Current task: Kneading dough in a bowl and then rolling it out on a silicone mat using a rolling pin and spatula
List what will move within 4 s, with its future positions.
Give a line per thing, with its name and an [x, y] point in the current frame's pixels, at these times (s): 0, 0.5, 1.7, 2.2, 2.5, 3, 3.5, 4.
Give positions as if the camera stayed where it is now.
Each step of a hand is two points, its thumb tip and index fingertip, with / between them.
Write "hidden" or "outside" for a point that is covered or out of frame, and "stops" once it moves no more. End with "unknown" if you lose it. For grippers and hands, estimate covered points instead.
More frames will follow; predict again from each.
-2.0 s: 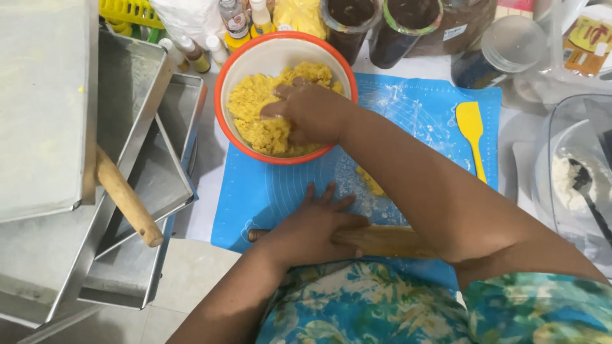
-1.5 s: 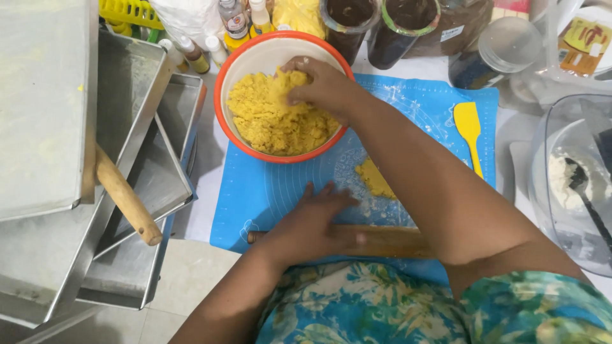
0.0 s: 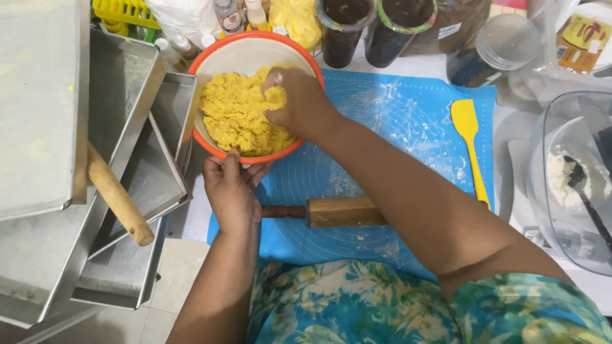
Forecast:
wooden rolling pin with dark handles: [356, 212] [356, 212] [377, 229] [376, 239] [379, 239] [377, 239] [377, 239] [376, 233]
portion of yellow dough: [276, 97] [272, 102] [396, 121] [388, 174] [378, 179] [372, 196] [377, 181] [385, 177]
left hand: [233, 152]/[230, 155] [227, 146]/[226, 152] [344, 246]/[364, 220] [349, 255]/[370, 227] [351, 253]/[370, 226] [350, 254]/[369, 227] [350, 252]/[370, 225] [341, 252]/[347, 216]
right hand: [263, 114]/[261, 84] [267, 115]/[257, 97] [388, 88]/[377, 99] [376, 145]/[373, 134] [347, 131]/[342, 120] [324, 159]/[329, 116] [348, 136]/[351, 104] [392, 152]/[394, 144]

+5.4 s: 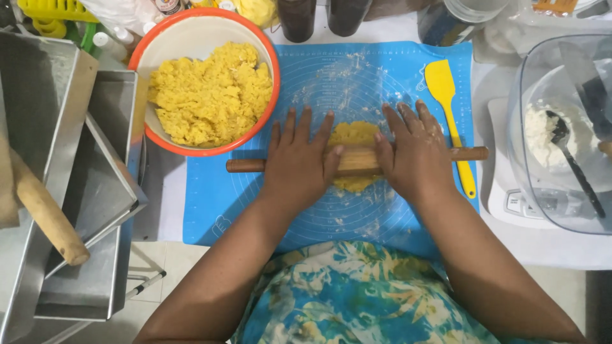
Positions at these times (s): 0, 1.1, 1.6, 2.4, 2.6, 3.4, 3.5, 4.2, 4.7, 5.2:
wooden rolling pin with dark handles: [358, 160] [356, 189] [360, 162] [359, 194] [358, 208] [366, 163] [365, 160] [361, 132] [361, 142] [357, 153]
left hand: [339, 146]/[330, 114] [317, 202]/[307, 173] [320, 163]/[303, 146] [315, 207]/[313, 192] [310, 217]/[308, 204] [332, 166]/[318, 143] [330, 159]/[315, 143] [330, 111]/[314, 123] [242, 178]/[197, 179] [201, 138]/[205, 137]
right hand: [378, 135]/[387, 108] [407, 190]/[415, 175] [414, 142]/[425, 148] [404, 213]/[422, 186] [407, 228]/[427, 207] [407, 134]/[416, 131] [403, 131]/[408, 128] [384, 98]/[396, 106] [369, 160]/[370, 124] [364, 168]/[353, 136]

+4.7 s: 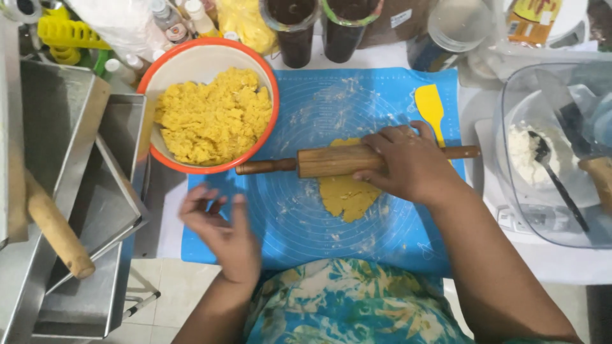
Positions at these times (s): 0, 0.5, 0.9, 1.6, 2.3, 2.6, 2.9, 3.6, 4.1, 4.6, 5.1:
orange-rimmed bowl of dough: [208, 105] [207, 105] [207, 106] [249, 114] outside outside outside [567, 32] stops
wooden rolling pin with dark handles: [356, 160] [353, 170] [357, 194] [366, 226] [368, 220] [369, 221] [371, 220] [357, 168] [353, 163] [352, 183] [351, 196]
left hand: [242, 193]/[199, 195] [204, 156]/[208, 155] [209, 159]/[212, 151] [242, 185]/[237, 163] [503, 22]/[497, 10] outside [556, 11]/outside [373, 107]/[360, 103] [327, 122]/[314, 101] [324, 156]/[313, 113] [330, 161]/[318, 123]
right hand: [364, 176]/[365, 143] [359, 185]/[349, 154] [363, 210]/[355, 176] [369, 245]/[362, 210] [364, 236]/[359, 201] [372, 235]/[365, 205] [375, 230]/[371, 203] [352, 191]/[358, 150] [371, 124]/[373, 107] [373, 156]/[370, 131] [364, 169]/[369, 136]

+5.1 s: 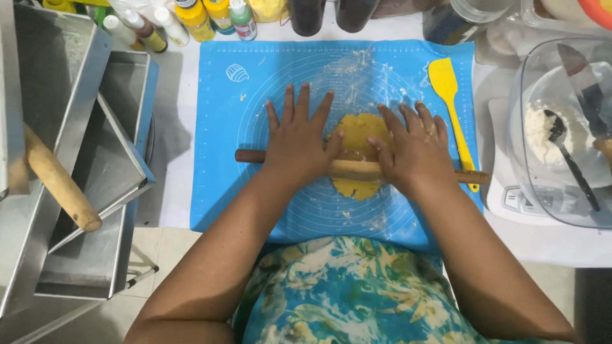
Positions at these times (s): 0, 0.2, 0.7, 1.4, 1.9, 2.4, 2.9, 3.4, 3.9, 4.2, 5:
wooden rolling pin with dark handles: [360, 169] [362, 169] [359, 187] [366, 173] [366, 149] [364, 128] [363, 117] [362, 102] [365, 115] [365, 128] [364, 148]
left hand: [341, 132]/[330, 93] [339, 127]/[334, 83] [341, 171]/[332, 130] [342, 194]/[332, 155] [350, 142]/[342, 108] [347, 99]/[335, 76] [352, 94]/[343, 76] [350, 72]/[344, 57] [342, 67]/[329, 53] [345, 98]/[335, 79] [338, 117]/[329, 90]
right hand: [374, 143]/[381, 109] [385, 125]/[380, 108] [373, 185]/[382, 147] [383, 191]/[389, 155] [391, 134]/[390, 112] [388, 96]/[393, 73] [378, 95]/[377, 80] [380, 71]/[383, 70] [395, 59]/[397, 55] [388, 100]/[395, 79] [388, 120]/[394, 95]

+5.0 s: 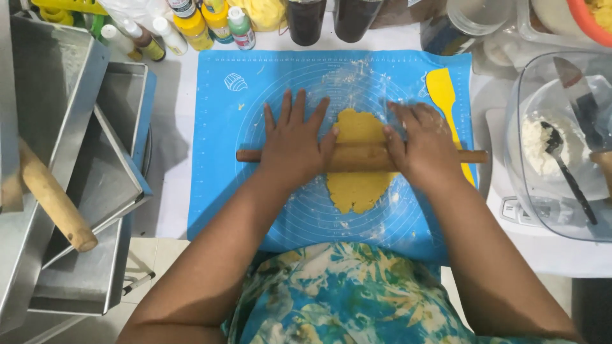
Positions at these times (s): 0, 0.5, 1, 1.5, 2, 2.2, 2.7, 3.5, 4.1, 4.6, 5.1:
wooden rolling pin with dark handles: [361, 158] [361, 182] [362, 201] [375, 175] [389, 161] [392, 155] [402, 140] [378, 131] [366, 143] [365, 151] [359, 161]
left hand: [336, 128]/[326, 100] [339, 189]/[333, 146] [328, 210]/[339, 177] [372, 155]/[373, 119] [408, 120]/[408, 94] [419, 119]/[422, 87] [445, 97]/[438, 99] [401, 78]/[388, 71] [361, 106]/[371, 74] [378, 96]/[376, 64] [373, 103]/[376, 67]
right hand: [385, 130]/[391, 105] [387, 186]/[389, 158] [390, 223]/[394, 191] [382, 205]/[401, 172] [411, 185]/[425, 159] [422, 180]/[425, 161] [417, 178]/[430, 151] [399, 171]/[408, 130] [383, 167]/[399, 129] [399, 154]/[404, 123] [395, 163]/[401, 129]

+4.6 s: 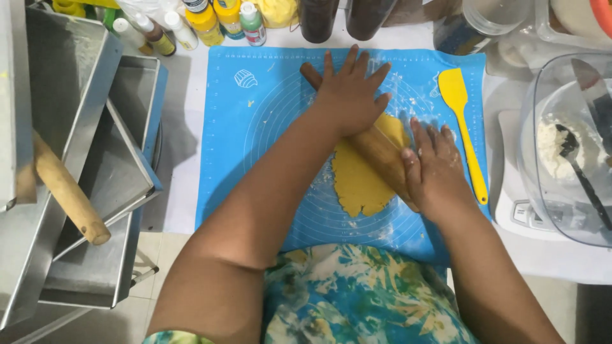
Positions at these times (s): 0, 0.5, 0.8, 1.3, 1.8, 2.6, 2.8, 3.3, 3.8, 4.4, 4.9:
wooden rolling pin with dark handles: [374, 149] [368, 159] [360, 163] [347, 180] [357, 148] [376, 180] [379, 187] [379, 200] [364, 114] [332, 67] [329, 49]
yellow silicone spatula: [462, 123] [462, 123] [462, 123] [462, 123] [462, 123] [462, 123] [462, 123] [462, 123] [462, 123] [462, 123] [455, 105]
left hand: [389, 94]/[387, 62] [384, 100]/[387, 65] [379, 120]/[381, 84] [340, 154]/[333, 125] [327, 150]/[305, 142] [373, 185]/[366, 144] [377, 203]/[377, 161] [349, 222]/[362, 189] [328, 131]/[336, 95] [307, 91]/[308, 52] [298, 79]/[295, 37]
right hand: [409, 153]/[415, 122] [405, 161]/[411, 127] [385, 176]/[388, 141] [357, 207]/[360, 160] [385, 162]/[367, 126] [392, 160]/[390, 122] [399, 174]/[395, 139] [406, 211]/[404, 177] [387, 140]/[388, 93] [428, 67]/[425, 55] [461, 126]/[461, 103]

